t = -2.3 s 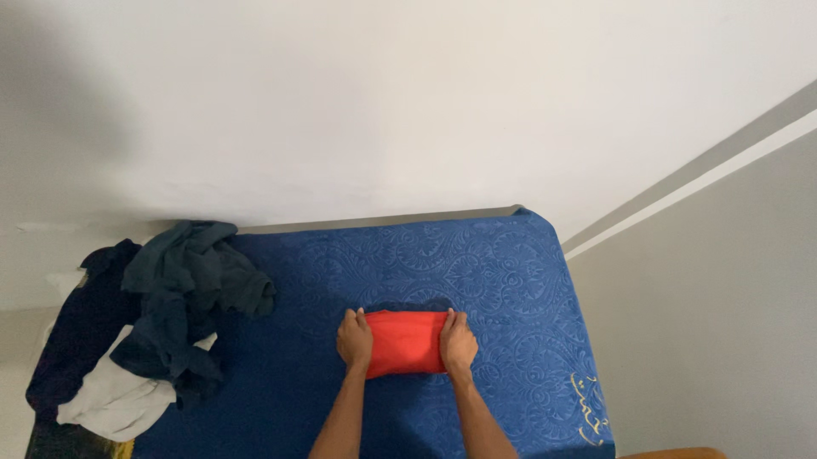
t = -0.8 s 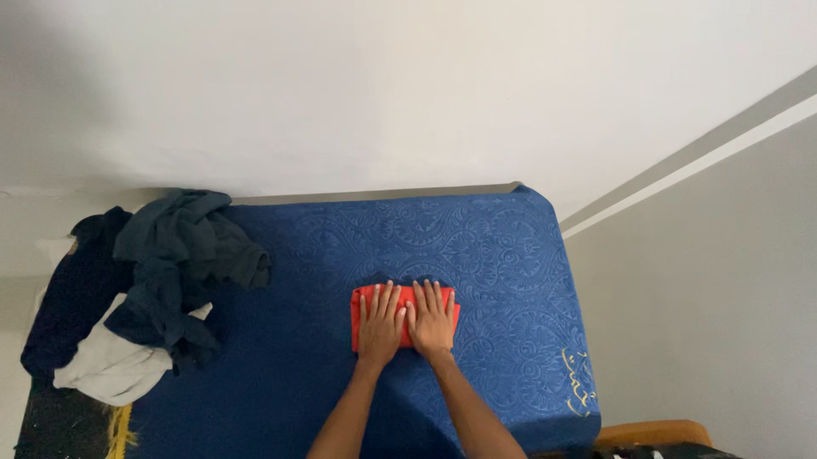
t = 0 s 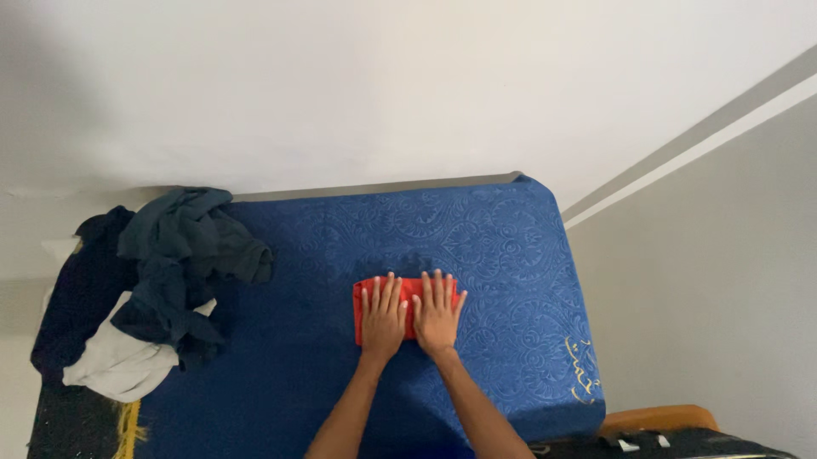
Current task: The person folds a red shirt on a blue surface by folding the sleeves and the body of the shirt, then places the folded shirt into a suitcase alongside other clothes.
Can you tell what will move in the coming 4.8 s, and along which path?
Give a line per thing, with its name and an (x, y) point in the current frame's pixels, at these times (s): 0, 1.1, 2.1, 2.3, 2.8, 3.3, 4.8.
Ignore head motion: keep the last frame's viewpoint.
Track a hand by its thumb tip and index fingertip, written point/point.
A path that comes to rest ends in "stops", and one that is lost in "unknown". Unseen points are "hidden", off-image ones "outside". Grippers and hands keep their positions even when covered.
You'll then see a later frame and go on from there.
folded red shirt: (406, 310) (408, 313) (465, 273) (496, 260) (584, 256) (691, 269) (716, 280)
left hand: (403, 304)/(395, 279) (384, 301)/(357, 290) (425, 246)/(423, 255) (458, 227)/(457, 238) (556, 215)/(547, 226) (665, 226)/(647, 231) (696, 246)/(688, 229)
right hand: (418, 298)/(430, 274) (429, 294)/(464, 279) (502, 259)/(507, 267) (537, 253)/(538, 266) (629, 267)/(621, 278) (732, 296)/(721, 302) (737, 307)/(779, 332)

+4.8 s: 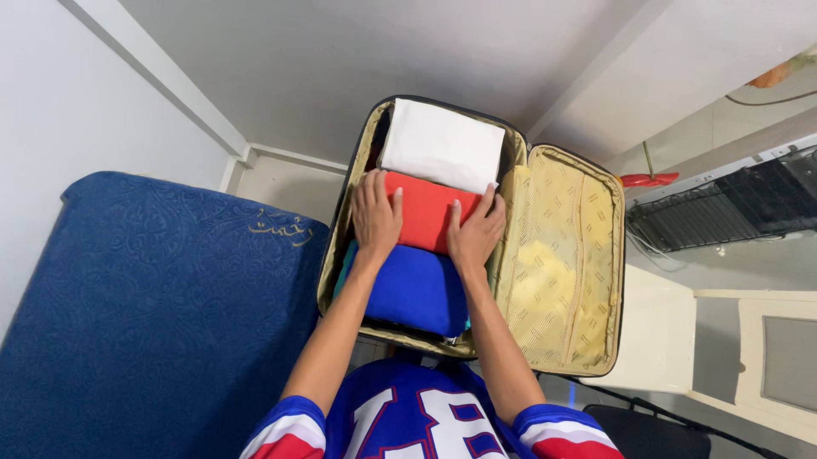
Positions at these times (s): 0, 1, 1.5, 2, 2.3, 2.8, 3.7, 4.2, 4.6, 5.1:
left hand: (394, 189)/(378, 175) (415, 211)/(402, 179) (411, 268)/(395, 236) (408, 261)/(390, 228) (415, 229)/(403, 198) (411, 232)/(399, 200) (381, 246)/(363, 221) (405, 233)/(396, 203) (402, 235)/(394, 203) (390, 237)/(377, 205)
right hand: (459, 203)/(493, 190) (426, 220)/(450, 192) (420, 269)/(441, 238) (422, 262)/(446, 232) (421, 235)/(446, 208) (420, 238)/(444, 210) (429, 268)/(442, 240) (412, 240)/(431, 211) stops

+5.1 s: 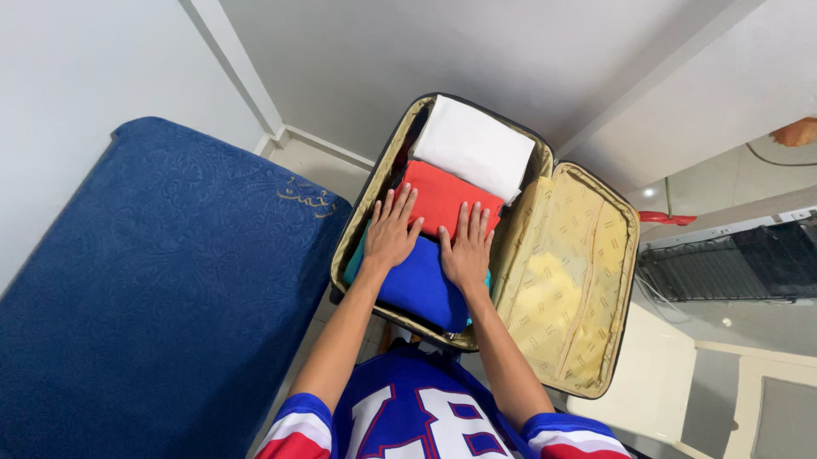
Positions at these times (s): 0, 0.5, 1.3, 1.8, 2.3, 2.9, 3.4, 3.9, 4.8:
left hand: (421, 222)/(414, 190) (343, 248)/(324, 221) (321, 369)/(289, 363) (335, 362)/(297, 358) (326, 368)/(289, 366) (261, 416)/(219, 426) outside outside outside
right hand: (442, 229)/(467, 203) (374, 242)/(396, 208) (341, 341)/(331, 304) (352, 340)/(337, 304) (345, 344)/(327, 310) (275, 402)/(238, 384) outside outside outside

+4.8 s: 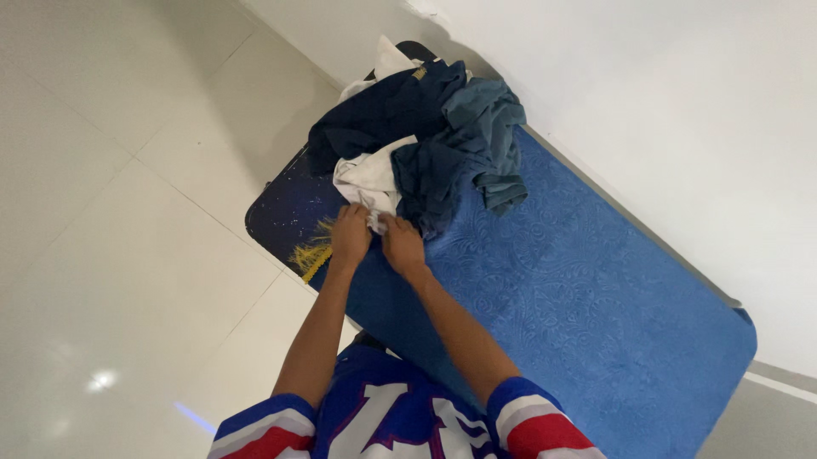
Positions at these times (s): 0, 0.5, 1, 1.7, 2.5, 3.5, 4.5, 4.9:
white shirt with red print: (369, 182) (383, 226) (397, 270) (415, 252) (421, 223) (421, 223) (411, 216) (409, 210)
dark navy garment: (380, 112) (380, 112) (380, 112) (380, 112) (383, 114) (375, 47) (363, 111) (363, 111)
left hand: (364, 218)/(368, 213) (405, 292)/(407, 283) (428, 330)/(431, 324) (387, 238)/(382, 232) (381, 193)/(385, 150) (386, 124)/(395, 94) (406, 205)/(392, 209) (407, 208)/(405, 219)
right hand: (387, 233)/(381, 218) (414, 294)/(419, 289) (446, 334)/(446, 332) (426, 261)/(437, 244) (400, 182)/(389, 147) (401, 140)/(410, 99) (422, 231)/(418, 207) (418, 231)/(422, 209)

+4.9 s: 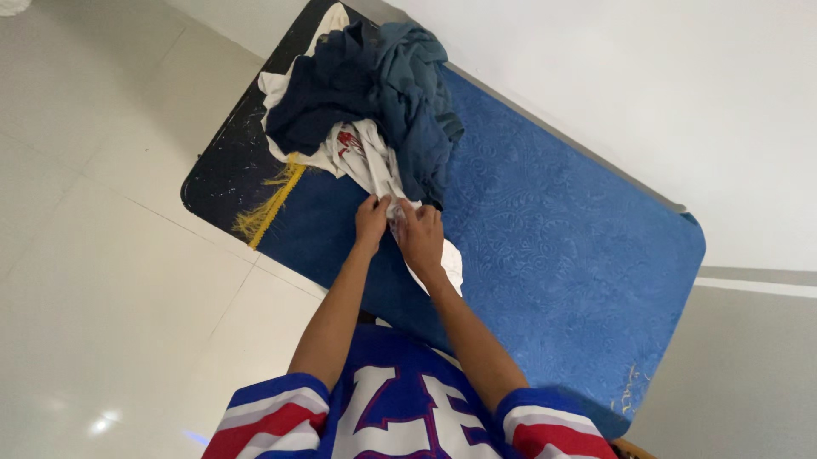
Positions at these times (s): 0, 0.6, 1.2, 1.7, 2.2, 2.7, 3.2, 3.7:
white shirt with red print: (393, 201) (401, 211) (417, 227) (401, 221) (401, 221) (382, 204) (401, 258) (447, 270)
dark navy garment: (322, 92) (322, 92) (322, 92) (345, 129) (350, 103) (339, 84) (351, 140) (351, 140)
left hand: (389, 197)/(389, 208) (431, 216)/(425, 227) (381, 206)/(370, 212) (368, 196)/(340, 144) (367, 130)/(351, 106) (329, 105)/(318, 68) (358, 190)/(323, 178) (425, 228)/(385, 214)
right hand: (405, 220)/(405, 197) (433, 231)/(426, 223) (444, 237)/(437, 222) (377, 195)/(377, 159) (388, 135)/(392, 122) (388, 166)/(405, 150) (416, 227)/(411, 234) (516, 264)/(503, 257)

